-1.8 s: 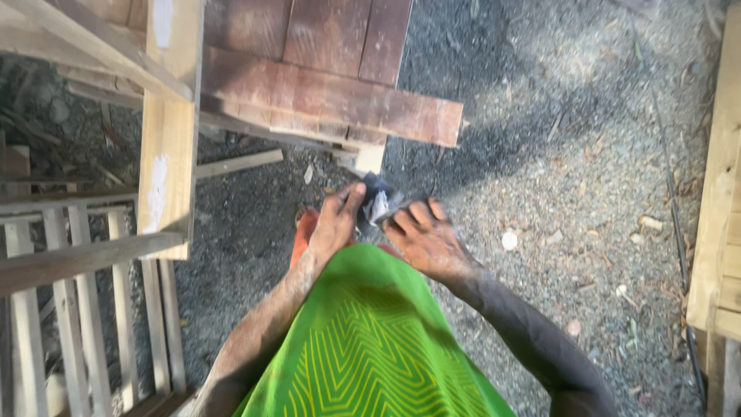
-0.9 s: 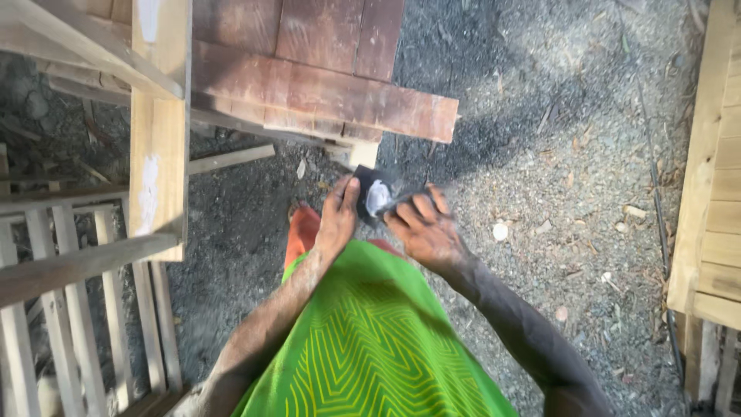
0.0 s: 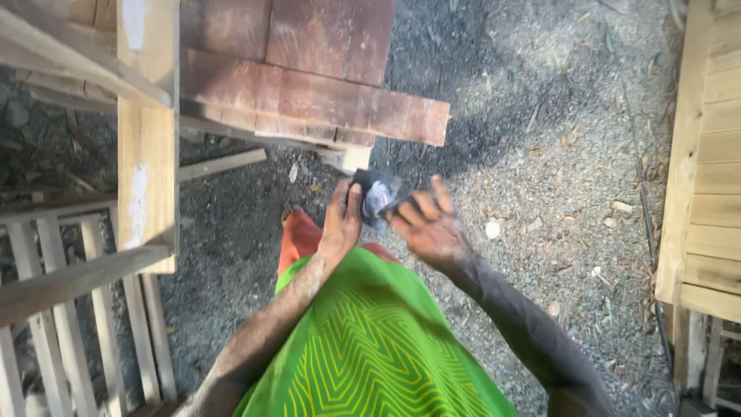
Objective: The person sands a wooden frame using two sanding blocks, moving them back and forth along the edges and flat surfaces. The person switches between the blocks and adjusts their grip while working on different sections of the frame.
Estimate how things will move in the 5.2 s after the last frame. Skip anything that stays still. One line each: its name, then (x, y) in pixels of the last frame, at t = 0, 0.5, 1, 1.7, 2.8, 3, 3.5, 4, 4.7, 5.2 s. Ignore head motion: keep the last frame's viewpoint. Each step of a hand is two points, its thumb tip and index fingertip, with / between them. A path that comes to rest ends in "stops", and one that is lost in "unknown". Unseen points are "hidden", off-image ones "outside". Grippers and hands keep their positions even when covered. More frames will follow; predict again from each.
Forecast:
dark metal putty scraper plate: (373, 195) (377, 201) (378, 194) (382, 185) (380, 199) (380, 204) (380, 195) (376, 186) (381, 215) (380, 214)
gray metal putty scraper blade: (401, 205) (410, 193) (410, 198) (407, 200) (420, 192) (420, 193) (420, 186) (426, 192) (420, 231) (451, 234)
left hand: (356, 189)/(360, 185) (362, 190)/(365, 184) (361, 186)/(366, 179) (364, 180)/(366, 174) (367, 195)/(370, 183) (365, 197)/(366, 182) (368, 193)/(369, 178) (359, 188)/(364, 172) (364, 207)/(384, 196) (360, 204)/(381, 202)
right hand: (408, 225)/(391, 218) (416, 210)/(403, 196) (407, 217)/(395, 207) (401, 224)/(390, 215) (418, 212)/(406, 200) (424, 211)/(412, 198) (421, 214)/(409, 187) (417, 200)/(407, 191) (401, 264)/(407, 240) (450, 269)/(439, 250)

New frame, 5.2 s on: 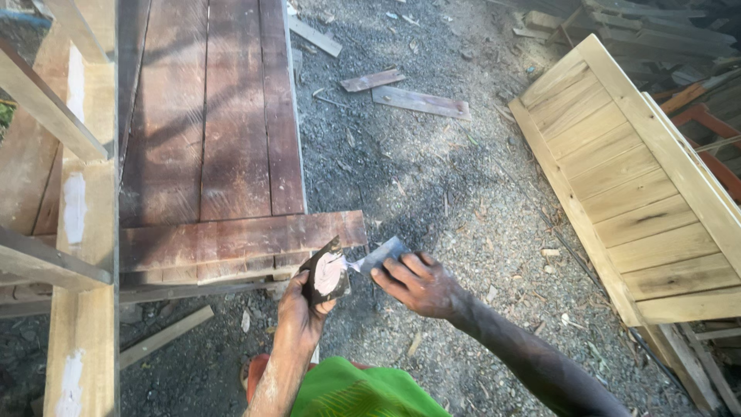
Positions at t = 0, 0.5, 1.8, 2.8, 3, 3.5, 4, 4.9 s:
dark metal putty scraper plate: (324, 273) (352, 285) (321, 259) (306, 266) (268, 263) (149, 220) outside outside
gray metal putty scraper blade: (383, 257) (406, 283) (391, 290) (367, 207) (315, 246) (188, 200) (26, 154) outside
left hand: (304, 272)/(321, 264) (331, 270)/(346, 259) (294, 262)/(296, 245) (278, 263)/(291, 253) (237, 264)/(254, 260) (119, 224)/(133, 217) outside outside
right hand: (398, 286)/(380, 273) (402, 273)/(404, 267) (405, 286)/(405, 278) (378, 206)/(386, 196) (322, 253)/(335, 240) (207, 211)/(186, 199) (51, 142)/(37, 137) outside

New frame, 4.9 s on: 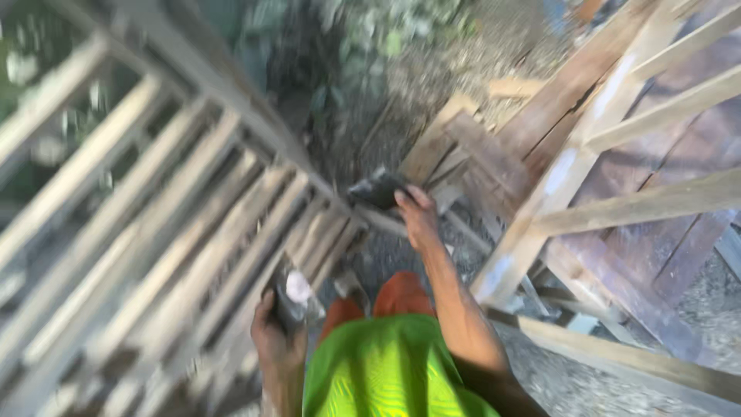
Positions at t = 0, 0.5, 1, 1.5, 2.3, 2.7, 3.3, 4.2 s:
dark metal putty scraper plate: (292, 295) (291, 260) (303, 176) (382, 80) outside outside outside outside
gray metal putty scraper blade: (379, 191) (434, 181) (497, 174) (539, 107) outside outside outside outside
left hand: (271, 295)/(276, 276) (267, 258)/(276, 245) (284, 172)/(298, 165) (381, 51)/(392, 54) outside outside outside outside
right hand: (397, 185)/(397, 177) (454, 184)/(451, 175) (509, 178)/(505, 170) (543, 113)/(553, 105) outside outside outside outside

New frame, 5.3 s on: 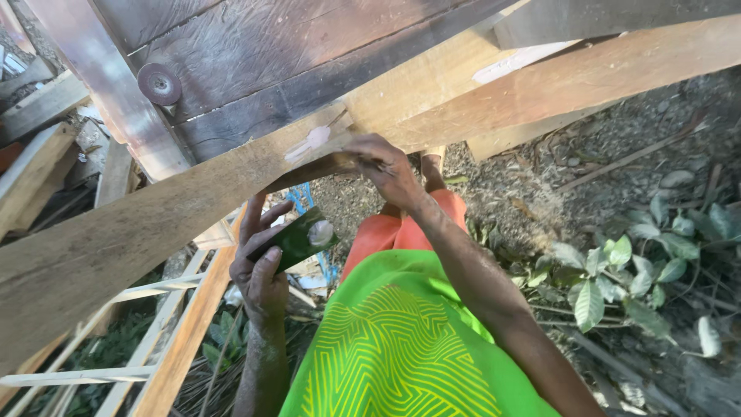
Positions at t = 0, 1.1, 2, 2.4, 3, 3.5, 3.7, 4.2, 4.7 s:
dark metal putty scraper plate: (299, 240) (337, 209) (303, 238) (308, 239) (311, 236) (331, 238) (355, 233) (361, 215) (354, 206)
gray metal putty scraper blade: (347, 154) (393, 211) (367, 136) (371, 134) (371, 131) (354, 159) (401, 173) (416, 222) (417, 230)
left hand: (273, 253)/(282, 227) (320, 223)/(324, 196) (278, 262)/(279, 225) (283, 262)/(286, 226) (287, 254)/(290, 221) (303, 238)/(313, 225) (334, 230)/(345, 217) (342, 209)/(348, 203) (335, 207)/(341, 212)
right hand: (355, 165)/(346, 149) (402, 255)/(386, 233) (375, 148)/(367, 133) (377, 145)/(370, 131) (379, 137)/(368, 118) (363, 166)/(346, 140) (415, 185)/(404, 158) (424, 258)/(411, 225) (421, 267)/(402, 253)

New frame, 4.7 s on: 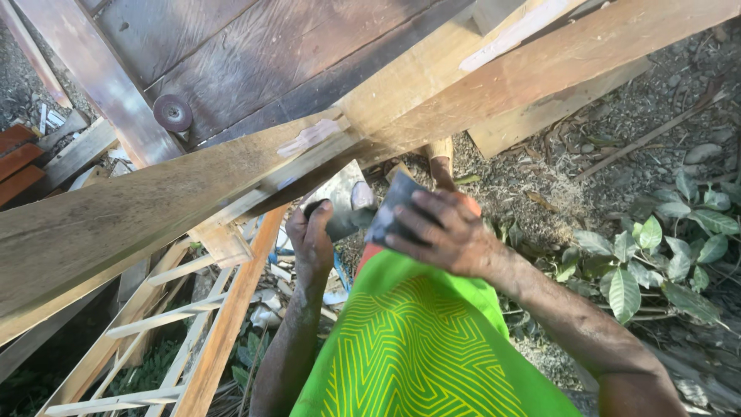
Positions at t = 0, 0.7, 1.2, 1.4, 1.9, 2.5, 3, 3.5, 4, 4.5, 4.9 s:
dark metal putty scraper plate: (342, 202) (350, 209) (297, 257) (297, 253) (310, 251) (338, 209) (341, 196) (300, 237) (295, 248) stops
gray metal putty scraper blade: (401, 213) (395, 218) (364, 124) (357, 126) (364, 131) (394, 243) (392, 204) (361, 141) (352, 136) (358, 125) (351, 108)
left hand: (323, 204)/(330, 209) (331, 214)/(339, 202) (274, 268)/(278, 247) (276, 262)/(279, 242) (289, 260)/(292, 241) (326, 213)/(330, 197) (331, 197)/(337, 182) (283, 247)/(280, 226) (278, 260)/(278, 241) stops
right hand: (411, 250)/(388, 237) (413, 245)/(384, 246) (378, 136)/(373, 118) (368, 140)/(359, 122) (378, 144)/(362, 130) (415, 267)/(385, 266) (417, 224)/(381, 229) (377, 157)/(364, 139) (358, 142)/(352, 124) (373, 137)/(357, 127) (363, 118)/(356, 101)

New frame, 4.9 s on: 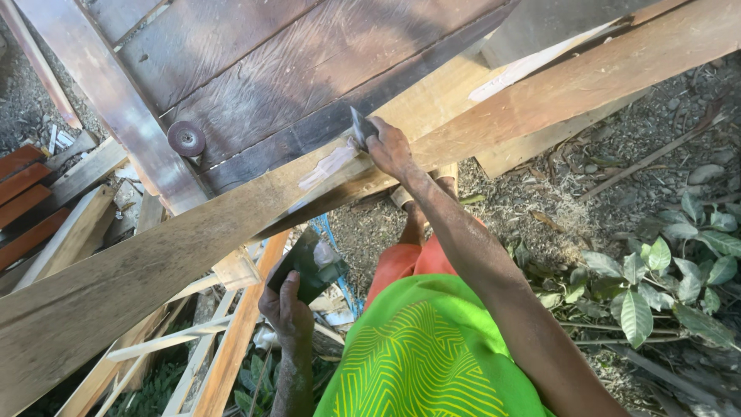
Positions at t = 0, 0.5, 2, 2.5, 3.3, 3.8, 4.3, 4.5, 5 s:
dark metal putty scraper plate: (308, 265) (309, 265) (346, 235) (342, 268) (341, 267) (341, 265) (342, 257) (345, 254) (346, 262)
gray metal putty scraper blade: (362, 129) (363, 140) (402, 203) (364, 137) (369, 144) (370, 148) (357, 165) (398, 160) (369, 153)
left hand: (291, 276)/(290, 258) (292, 275)/(294, 261) (334, 236)/(339, 222) (329, 266)/(335, 249) (330, 265)/(335, 253) (329, 263)/(332, 250) (330, 255)/(338, 241) (333, 252)/(336, 238) (335, 260)/(340, 244)
right hand: (374, 138)/(366, 122) (367, 132)/(364, 131) (408, 216)/(390, 202) (362, 134)/(359, 128) (372, 140)/(366, 127) (371, 145)/(364, 134) (361, 162)/(353, 148) (398, 155)/(393, 145) (372, 148)/(367, 137)

